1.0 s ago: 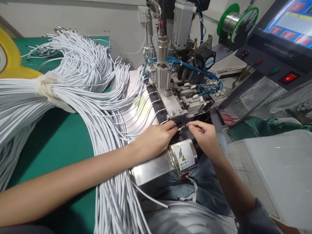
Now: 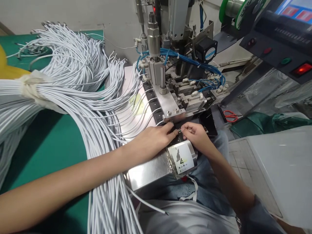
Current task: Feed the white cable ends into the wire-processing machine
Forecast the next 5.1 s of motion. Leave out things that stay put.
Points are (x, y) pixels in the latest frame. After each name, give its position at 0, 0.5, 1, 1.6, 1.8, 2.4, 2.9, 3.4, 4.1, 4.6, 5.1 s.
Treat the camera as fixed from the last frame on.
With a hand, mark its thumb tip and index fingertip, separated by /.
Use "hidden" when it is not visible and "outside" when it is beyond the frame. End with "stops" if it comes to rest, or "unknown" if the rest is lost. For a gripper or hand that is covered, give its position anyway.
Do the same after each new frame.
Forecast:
white cable: (178, 131) (177, 132) (164, 125) (161, 123) (161, 123) (158, 121) stops
white cable: hidden hidden hidden (136, 183) (179, 151) (197, 152) (198, 165) (194, 158) (187, 154) (179, 131) (178, 130)
left hand: (164, 138)/(176, 132) (162, 139)/(170, 135) (154, 133)/(157, 135) (161, 133)/(161, 137) (184, 155)/(179, 152) (185, 155)/(173, 165) (193, 165)/(198, 169) (184, 161)/(189, 160) (182, 156)/(178, 155) (169, 139)/(172, 136) (163, 140)/(176, 131)
right hand: (181, 129)/(181, 134) (178, 127)/(182, 133) (172, 188)/(166, 188) (143, 189)/(137, 183) (172, 176)/(171, 171) (217, 160)/(203, 149) (196, 164)/(192, 161) (196, 161)/(191, 161) (191, 154)/(196, 169) (187, 131)/(185, 137) (181, 130)/(185, 137)

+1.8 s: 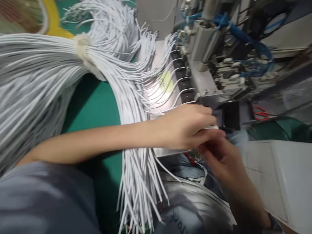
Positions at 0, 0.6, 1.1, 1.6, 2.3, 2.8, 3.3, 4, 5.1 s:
white cable: (211, 127) (227, 131) (226, 142) (220, 137) (213, 132) (205, 113) (203, 112) (203, 112) (192, 103)
left hand: (217, 130)/(206, 130) (217, 132)/(199, 139) (227, 141)/(227, 147) (213, 138)/(215, 139) (213, 132)/(206, 132) (195, 117)/(196, 116) (187, 118)/(201, 113) (190, 117)/(197, 114) (178, 107)/(179, 111)
right hand: (198, 147)/(198, 143) (254, 141)/(236, 130) (228, 141)/(223, 138) (224, 141)/(220, 140) (219, 134)/(222, 148) (215, 113)/(210, 119) (207, 113)/(210, 120) (208, 109)/(208, 116) (160, 154)/(155, 146)

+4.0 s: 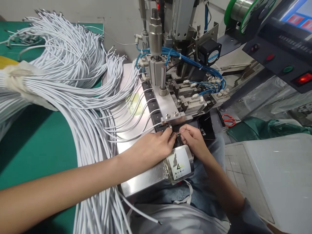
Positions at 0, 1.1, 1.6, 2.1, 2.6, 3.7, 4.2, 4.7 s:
white cable: (176, 133) (161, 129) (158, 127) (154, 124) stops
white cable: hidden hidden (128, 194) (184, 160) (188, 153) (179, 139) (177, 133) (177, 134)
left hand: (163, 142)/(171, 136) (148, 135)/(151, 137) (159, 145)/(157, 148) (183, 161)/(189, 157) (181, 159)/(189, 160) (172, 141)/(176, 142) (163, 139)/(173, 133) (163, 142)/(174, 135)
right hand: (180, 130)/(182, 137) (127, 199)/(122, 190) (127, 203)/(121, 204) (190, 162)/(188, 161) (190, 153)/(188, 154) (183, 139)/(181, 150) (187, 130)/(184, 137) (180, 131)/(183, 139)

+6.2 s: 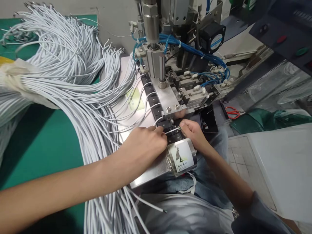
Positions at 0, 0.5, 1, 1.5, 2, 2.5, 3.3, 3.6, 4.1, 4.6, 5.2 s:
white cable: (173, 131) (161, 123) (163, 122) (164, 122) (161, 121) (158, 120) stops
white cable: hidden hidden hidden (118, 197) (140, 184) (185, 144) (180, 143) (178, 140) (176, 139) (178, 130) (178, 130)
left hand: (156, 144)/(155, 143) (151, 132)/(153, 130) (150, 129)/(155, 128) (149, 128)/(154, 128) (160, 138)/(160, 142) (178, 149)/(183, 145) (172, 140)/(179, 142) (174, 140)/(178, 143) (172, 140)/(173, 142) (168, 136)/(171, 135) (162, 139)/(175, 130)
right hand: (179, 123)/(185, 131) (137, 193)/(131, 198) (128, 172)/(127, 172) (132, 196)/(123, 193) (164, 203)/(148, 190) (188, 140)/(183, 137) (184, 141)/(181, 144) (182, 136)/(181, 147) (181, 136)/(185, 151) (187, 127)/(183, 130) (181, 126)/(182, 131)

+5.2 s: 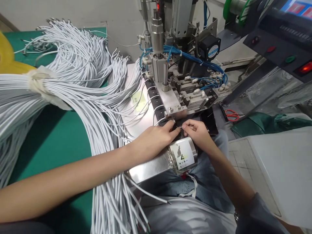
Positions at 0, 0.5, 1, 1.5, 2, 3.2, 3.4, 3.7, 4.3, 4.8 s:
white cable: (179, 129) (179, 128) (164, 120) (163, 119) stops
white cable: hidden hidden hidden (166, 167) (184, 132) (179, 132) (180, 134) (180, 136) (181, 127) (179, 128)
left hand: (165, 137)/(177, 130) (163, 136)/(177, 129) (157, 128)/(158, 132) (172, 134)/(165, 141) (176, 136)/(180, 138) (177, 134)/(175, 141) (176, 134)/(174, 142) (175, 134)/(175, 140) (172, 131)/(173, 133) (174, 131)/(177, 133)
right hand: (182, 125)/(183, 130) (180, 125)/(183, 131) (194, 153)/(191, 159) (173, 171)/(171, 159) (184, 135)/(184, 131) (184, 131)/(177, 132) (185, 137)/(179, 134) (184, 135)/(188, 147) (187, 126)/(184, 129) (182, 125)/(183, 130)

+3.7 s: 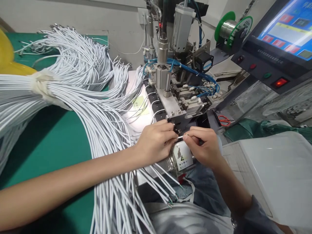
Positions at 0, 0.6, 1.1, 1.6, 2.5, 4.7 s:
white cable: (180, 137) (180, 131) (178, 132) (178, 132) (173, 133) (163, 124)
bunch of white cable ends: (136, 86) (136, 86) (136, 86) (136, 86) (136, 86) (125, 78)
left hand: (176, 135)/(175, 142) (173, 134)/(173, 136) (174, 134)/(176, 136) (173, 134)/(176, 134) (156, 141)/(158, 144) (129, 81)/(129, 83)
right hand: (184, 136)/(188, 147) (186, 129)/(183, 132) (182, 128)/(182, 132) (181, 129)/(181, 133) (180, 128)/(184, 135) unknown

